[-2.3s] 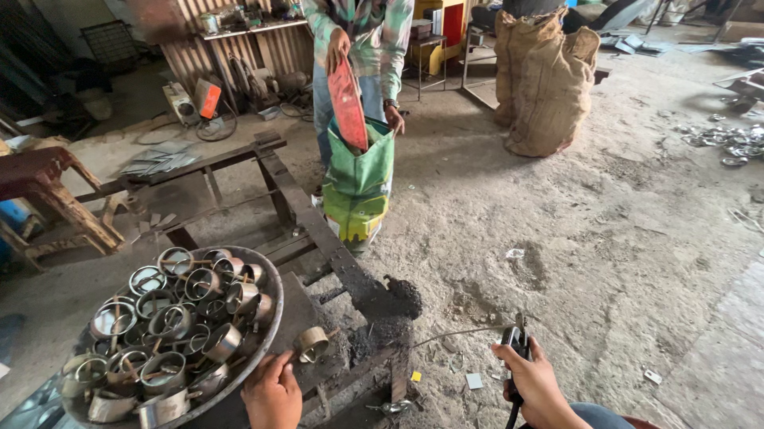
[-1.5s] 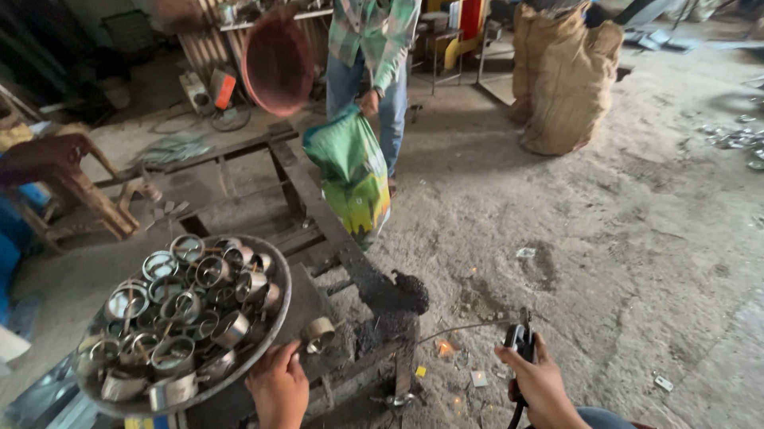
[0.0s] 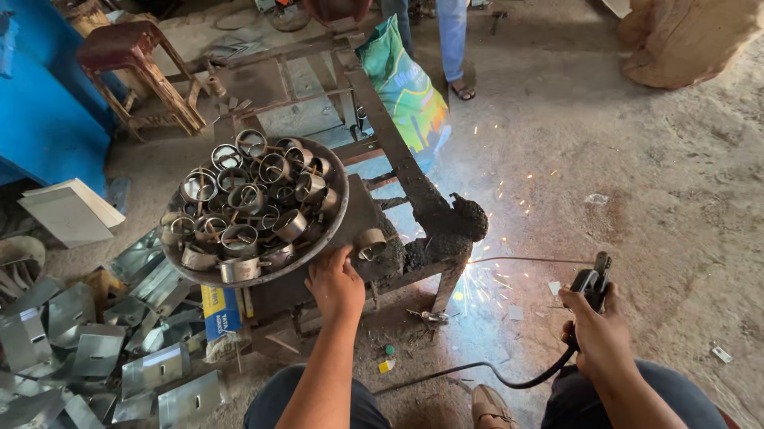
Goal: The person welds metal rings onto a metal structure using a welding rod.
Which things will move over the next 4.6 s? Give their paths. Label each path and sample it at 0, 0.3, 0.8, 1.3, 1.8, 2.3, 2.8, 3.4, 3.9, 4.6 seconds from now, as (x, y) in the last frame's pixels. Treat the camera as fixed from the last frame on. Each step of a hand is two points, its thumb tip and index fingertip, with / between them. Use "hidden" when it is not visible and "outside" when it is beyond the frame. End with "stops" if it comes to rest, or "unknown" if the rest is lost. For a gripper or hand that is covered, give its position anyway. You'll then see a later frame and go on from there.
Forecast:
black electrode holder with welding rod: (589, 296) (617, 303) (576, 345) (545, 363) (539, 354) (538, 348) (545, 344) (542, 343) (556, 324) (581, 312)
left hand: (346, 262)/(349, 249) (346, 263)/(349, 249) (337, 266)/(341, 252) (336, 266)/(340, 252) (334, 268)/(340, 251) (333, 266)/(336, 252) (333, 263)/(336, 251) (336, 263)/(341, 249) (335, 263)/(340, 249) (336, 265)/(334, 258)
right hand: (566, 294)/(593, 283) (601, 294)/(619, 295) (533, 374)/(573, 317) (513, 390)/(550, 322) (509, 389)/(552, 316) (508, 381)/(541, 312) (510, 378)/(544, 314) (511, 378)/(544, 314) (526, 351)/(548, 298) (590, 291)/(585, 284)

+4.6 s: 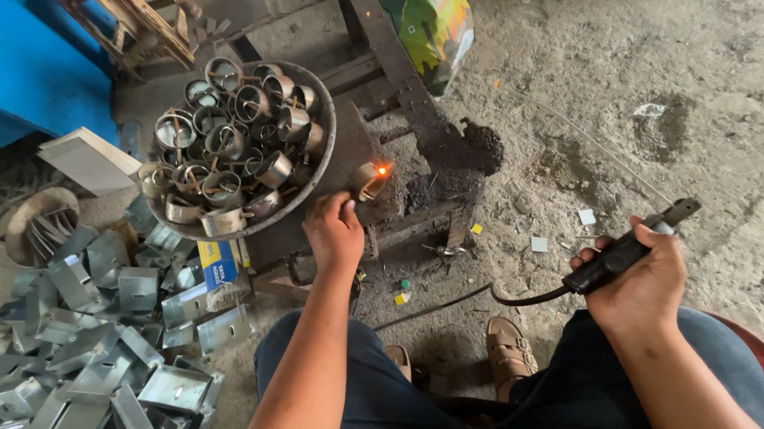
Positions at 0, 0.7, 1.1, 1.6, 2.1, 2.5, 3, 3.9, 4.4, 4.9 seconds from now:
black electrode holder with welding rod: (623, 251) (648, 256) (636, 254) (640, 255) (613, 250) (603, 254) (594, 256) (601, 283) (603, 280) (599, 295)
metal ring with pin: (370, 180) (542, 178) stops
metal ring with pin: (224, 141) (224, 141) (224, 141) (231, 157) (235, 147) (204, 139) (367, 197) (373, 191) stops
left hand: (347, 203)/(345, 196) (431, 137)/(430, 118) (237, 164)/(208, 166) (224, 172)/(212, 168) (232, 152)/(223, 153) (206, 154)/(202, 151) (360, 207)/(351, 203) (356, 212)/(351, 202) (356, 212)/(357, 205) (357, 209)/(354, 197)
right hand: (638, 229)/(633, 219) (681, 230)/(670, 233) (666, 231)/(650, 233) (657, 236)/(660, 212) (610, 250)/(613, 208) (592, 263)/(598, 214) (573, 277)/(589, 224) (556, 308)/(593, 261) (558, 305)/(599, 252) (551, 315)/(596, 264)

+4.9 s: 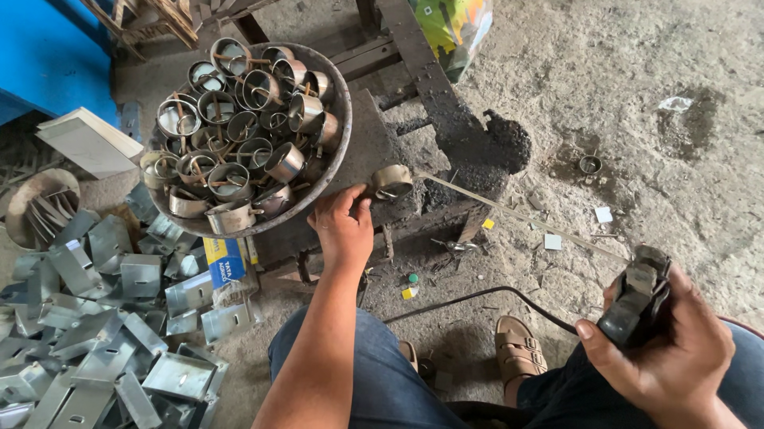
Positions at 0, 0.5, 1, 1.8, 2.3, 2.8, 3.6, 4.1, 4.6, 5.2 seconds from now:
black electrode holder with welding rod: (636, 300) (642, 301) (638, 301) (635, 302) (656, 293) (635, 297) (676, 261) (649, 248) (634, 265) (631, 265)
metal ring with pin: (393, 182) (390, 180) (390, 182) (390, 185) (390, 183) (387, 186) (401, 196) (598, 190) stops
metal ring with pin: (178, 118) (178, 118) (178, 118) (178, 118) (178, 118) (178, 118) (178, 118) (178, 118) (178, 118) (193, 127)
left hand: (368, 202)/(364, 189) (369, 200)/(366, 193) (369, 204)/(374, 193) (368, 200)/(377, 190) (367, 201)/(369, 193) (367, 204)/(375, 191) (388, 200)/(392, 190) (441, 144)/(439, 126) (190, 158)/(166, 169) (203, 148)/(184, 154)
right hand: (582, 320)/(632, 267) (587, 324)/(638, 273) (588, 328)/(638, 261) (586, 327)/(639, 262) (600, 313)/(650, 254) (588, 323)/(638, 255) (712, 236)/(684, 227) (687, 232)/(669, 224) (670, 231)/(658, 225) unknown

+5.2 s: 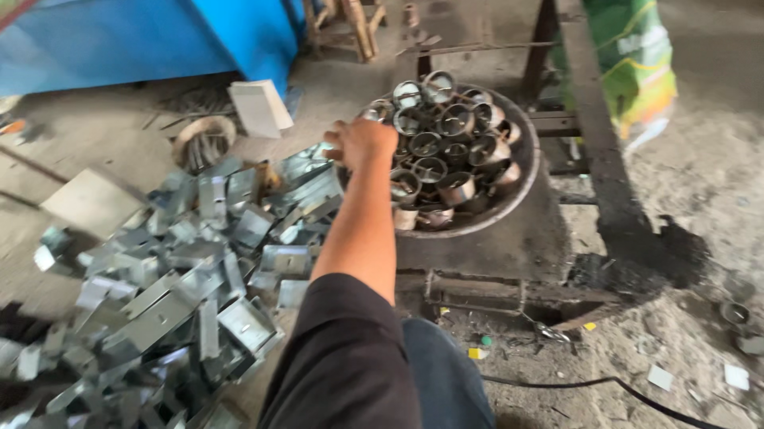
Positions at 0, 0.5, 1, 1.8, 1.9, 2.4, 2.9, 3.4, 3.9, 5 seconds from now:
metal ring with pin: (376, 116) (420, 148) (512, 231) (505, 232) (504, 232) (500, 231) (499, 232) (507, 233) (516, 235) (720, 255)
left hand: (376, 135)/(356, 134) (408, 171)/(394, 177) (495, 243)/(490, 241) (484, 238)/(487, 231) (484, 237)/(487, 231) (480, 239)/(490, 230) (485, 238)/(487, 231) (486, 237)/(486, 230) (511, 242)/(510, 235) (427, 120)/(436, 108)

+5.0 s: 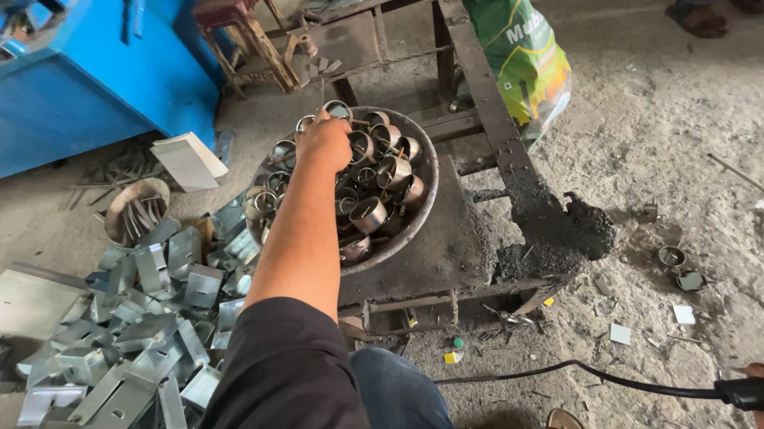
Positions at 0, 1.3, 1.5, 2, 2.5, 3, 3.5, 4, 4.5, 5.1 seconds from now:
black electrode holder with welding rod: (743, 392) (694, 416) (689, 412) (682, 406) (679, 404) (682, 411) (678, 406) (677, 408) (722, 403) outside
metal ring with pin: (357, 145) (449, 233) (448, 233) (443, 231) (440, 230) (440, 228) (437, 230) (435, 229) (436, 221) (441, 257)
left hand: (343, 148)/(350, 134) (422, 254)/(429, 245) (422, 252)/(425, 238) (425, 253)/(438, 241) (428, 247)/(433, 240) (423, 249)/(426, 240) (425, 251)/(430, 241) (424, 253)/(435, 240) (428, 246)/(429, 235) (456, 263)/(455, 261)
right hand: outside (642, 425)/(689, 377) (636, 428)/(683, 385) (633, 423)/(676, 375) (631, 424)/(673, 370) (630, 425)/(678, 378) (626, 425)/(668, 368) (624, 425)/(666, 373) (667, 411)/(704, 364) outside

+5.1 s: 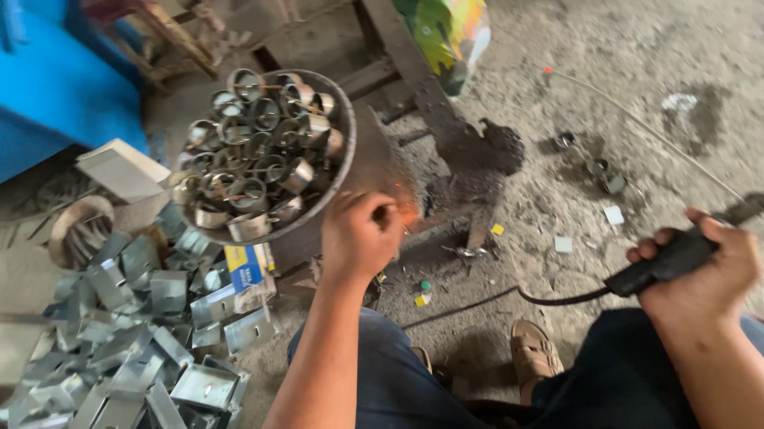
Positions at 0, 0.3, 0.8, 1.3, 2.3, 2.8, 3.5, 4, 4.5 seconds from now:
black electrode holder with welding rod: (680, 253) (666, 254) (661, 275) (663, 282) (605, 275) (575, 279) (571, 279) (574, 279) (567, 280)
metal ring with pin: (400, 212) (535, 125) (591, 120) stops
metal ring with pin: (246, 86) (246, 86) (250, 93) (251, 92) (376, 200) stops
left hand: (393, 207)/(393, 205) (458, 150)/(458, 123) (245, 103)/(235, 90) (239, 89)/(236, 87) (356, 213)/(357, 208) (351, 210)/(351, 209) stops
right hand: (707, 225)/(686, 212) (703, 221)/(689, 213) (695, 225)/(684, 220) (696, 226)/(687, 224) (593, 262)/(606, 227) (532, 288)/(565, 247) (535, 313)/(563, 267) (540, 315)/(565, 268) (529, 311)/(558, 269)

